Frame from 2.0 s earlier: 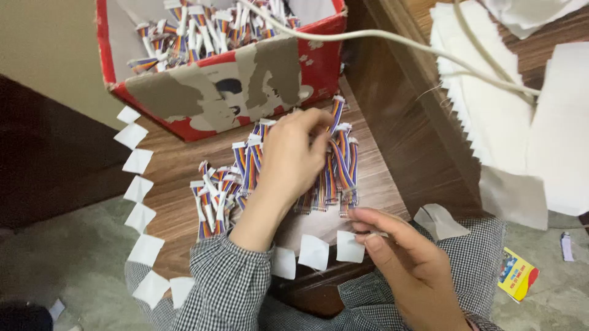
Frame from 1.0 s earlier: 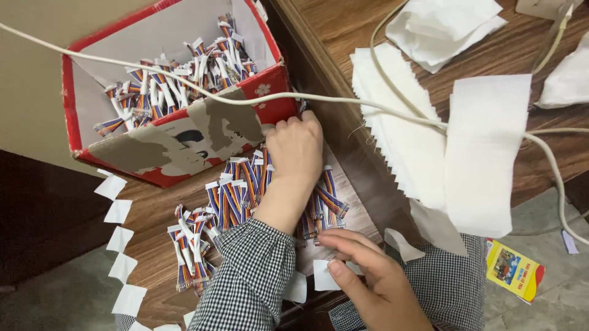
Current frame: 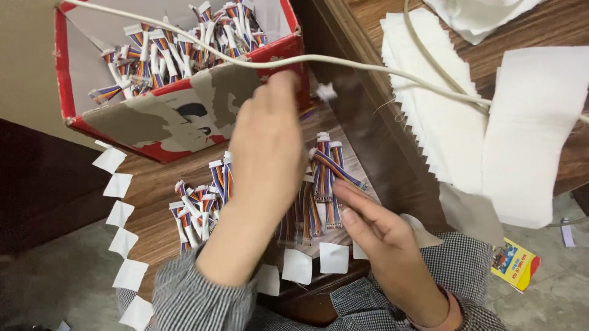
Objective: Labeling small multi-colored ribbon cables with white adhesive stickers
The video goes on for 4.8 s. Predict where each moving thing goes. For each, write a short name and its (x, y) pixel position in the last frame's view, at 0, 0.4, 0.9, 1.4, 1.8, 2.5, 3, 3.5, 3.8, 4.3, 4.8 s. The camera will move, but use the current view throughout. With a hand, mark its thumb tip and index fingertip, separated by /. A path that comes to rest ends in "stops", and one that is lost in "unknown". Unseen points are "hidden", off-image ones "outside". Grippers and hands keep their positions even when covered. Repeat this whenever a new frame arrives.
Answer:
multi-colored ribbon cable: hidden (325, 196) (298, 277) (339, 229) (343, 234) (358, 254) (347, 261) (357, 255) (355, 258) (358, 261) (342, 248)
white adhesive sticker: (423, 233) (423, 233) (423, 233) (423, 233) (389, 251) (329, 284) (335, 300) (330, 261) (326, 264) (321, 254) (298, 267)
left hand: (284, 119)/(290, 81) (290, 220)/(288, 199) (295, 288)/(309, 280) (419, 267)/(384, 262) (363, 234)/(360, 241) (329, 319)/(296, 275) (338, 313)/(302, 246) (315, 295)/(282, 259) (314, 290)/(298, 291) (330, 301)/(308, 268) (284, 278)/(286, 268)
right hand: (346, 217)/(335, 189) (327, 213)/(307, 197) (314, 294)/(305, 309) (393, 285)/(397, 271) (366, 272)/(359, 267) (366, 274)/(351, 277) (355, 278)/(340, 287) (364, 270)/(349, 273) (364, 272)/(350, 280) (370, 275)/(348, 277) (355, 264)/(340, 260)

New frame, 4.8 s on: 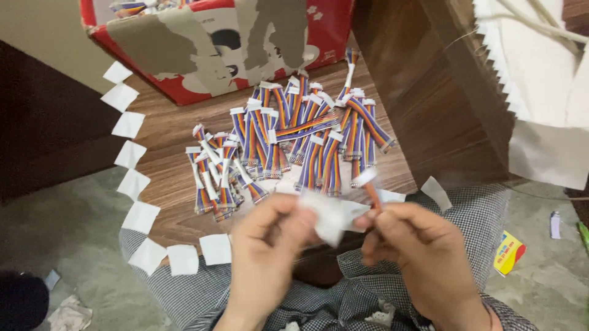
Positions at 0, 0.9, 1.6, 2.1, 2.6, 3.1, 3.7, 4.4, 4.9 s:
multi-colored ribbon cable: (375, 201) (332, 202) (342, 247) (351, 254) (346, 255) (351, 245) (341, 249) hidden hidden
white adhesive sticker: (327, 215) (338, 214) (339, 242) (348, 257) (339, 256) (348, 246) hidden hidden hidden
left hand: (317, 221)/(318, 212) (339, 194)/(335, 205) (330, 263)/(330, 257) (327, 277)/(327, 273) (328, 265)/(327, 256) (330, 259)/(338, 242) (335, 253)/(312, 254) (218, 145)/(204, 175) (291, 161)/(282, 154)
right hand: (388, 218)/(371, 214) (358, 230)/(353, 218) (357, 257)/(356, 239) (360, 268)/(336, 232) (360, 267)/(351, 255) (360, 260)/(352, 243) (350, 258)/(340, 246) (297, 184)/(323, 167) (325, 165)/(339, 160)

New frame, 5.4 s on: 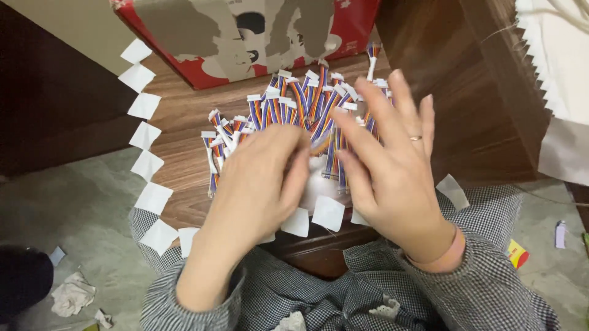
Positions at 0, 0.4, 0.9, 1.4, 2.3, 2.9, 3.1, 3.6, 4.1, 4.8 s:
multi-colored ribbon cable: (318, 145) (321, 199) (346, 219) (366, 169) (382, 180) (357, 188) (350, 196) (348, 233) (372, 248) (360, 243)
white adhesive sticker: (564, 149) (564, 149) (564, 149) (457, 174) (342, 201) (356, 208) (348, 205) (344, 217) (364, 255) (356, 243)
left hand: (301, 156)/(301, 149) (311, 179)/(320, 156) (357, 218)/(348, 226) outside (338, 208)/(341, 201) (358, 212)/(352, 213) (361, 205)/(348, 214) (345, 252)/(353, 221) (362, 280)/(361, 261) (341, 261)/(350, 239)
right hand: (340, 155)/(334, 124) (335, 209)/(329, 225) (359, 228)/(340, 241) (401, 215)/(389, 200) (388, 204)/(373, 198) (377, 228)/(358, 206) (374, 226)/(367, 209) (370, 249)/(371, 243) (375, 258)/(368, 246) (367, 260)/(360, 242)

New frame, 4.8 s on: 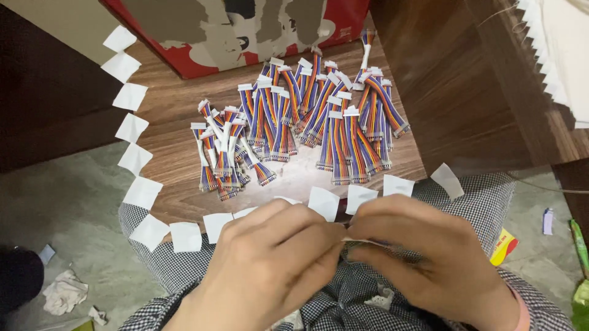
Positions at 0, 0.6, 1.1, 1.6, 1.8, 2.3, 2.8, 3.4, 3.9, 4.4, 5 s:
multi-colored ribbon cable: (354, 241) (340, 233) hidden hidden hidden hidden hidden hidden hidden hidden hidden
multi-colored ribbon cable: (358, 143) (358, 143) (358, 143) (358, 143) (361, 142) (357, 168) (334, 217) (349, 192) (349, 178) (324, 194) (301, 194)
white adhesive sticker: (120, 39) (120, 39) (120, 39) (120, 39) (120, 39) (120, 39) (120, 39) (120, 39) (133, 74) (294, 201) (308, 214)
left hand: (335, 259)/(344, 237) (329, 234)/(332, 226) (241, 123)/(223, 136) (352, 185)/(342, 182) (342, 167)/(319, 160) (334, 177)/(329, 164) (330, 223)/(339, 197) (94, 57)/(94, 69) (131, 79)/(127, 78) (293, 216)/(261, 155) (309, 211)/(302, 223)
right hand: (361, 257)/(355, 239) (353, 234)/(342, 245) (371, 146)/(377, 123) (364, 150)/(377, 141) (375, 144)/(375, 134) (357, 176)/(345, 173) (346, 224)/(337, 245) (364, 207)/(349, 212) (360, 191)/(337, 193) (339, 209)/(318, 213) (327, 224)/(311, 200)

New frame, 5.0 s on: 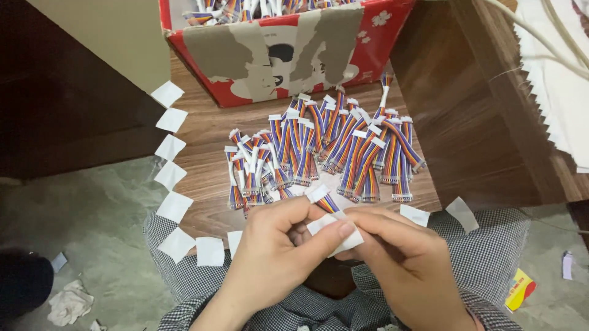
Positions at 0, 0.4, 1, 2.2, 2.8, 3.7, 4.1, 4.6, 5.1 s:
multi-colored ribbon cable: (337, 214) (329, 217) (338, 248) (349, 262) (340, 252) hidden hidden hidden hidden
multi-colored ribbon cable: (365, 167) (365, 167) (365, 167) (365, 167) (365, 167) (365, 167) (370, 161) (350, 191) (351, 204)
white adhesive sticker: (335, 234) (325, 227) (340, 242) (349, 263) hidden hidden hidden hidden hidden
left hand: (340, 231)/(333, 241) (338, 213)/(319, 234) (331, 258)/(334, 254) (343, 267)/(344, 259) (337, 252)/(323, 256) (335, 178)/(324, 172) (375, 171)/(366, 147) (338, 182)/(335, 152) (189, 118)/(191, 118)
right hand: (354, 245)/(341, 221) (347, 251)/(348, 238) (359, 267)/(364, 263) (362, 273)/(356, 266) (353, 265)/(343, 251) (372, 146)/(380, 142) (378, 143)/(381, 147) (363, 199)/(353, 203) (360, 215)/(345, 225)

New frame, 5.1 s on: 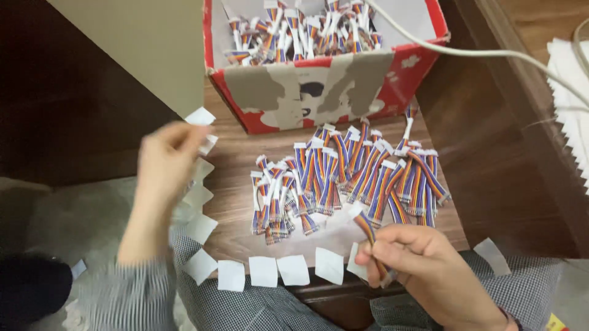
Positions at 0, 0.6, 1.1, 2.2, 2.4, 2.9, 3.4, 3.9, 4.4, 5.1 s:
multi-colored ribbon cable: (372, 241) (368, 229) (389, 236) (342, 276) (350, 281) (381, 294) (356, 293) (361, 291) hidden hidden
white adhesive sticker: (200, 118) (318, 222) (355, 247) (349, 256) (351, 273) (362, 299) (354, 290) (359, 290) hidden hidden
left hand: (216, 142)/(217, 142) (301, 209)/(296, 213) (341, 254)/(343, 256) (336, 300)/(351, 276) (344, 290)/(352, 287) (353, 324)/(351, 304) (347, 295)/(349, 287) (361, 312)/(367, 275) (280, 172)/(262, 191) (386, 244)/(386, 259)
right hand: (377, 247)/(361, 256) (374, 235)/(359, 244) (392, 250)/(382, 238) (371, 290)/(367, 281) (368, 301)/(366, 295) (380, 304)/(374, 294) (370, 304)/(359, 294) (371, 298)/(359, 310) (382, 273)/(361, 257) (408, 228)/(384, 227)

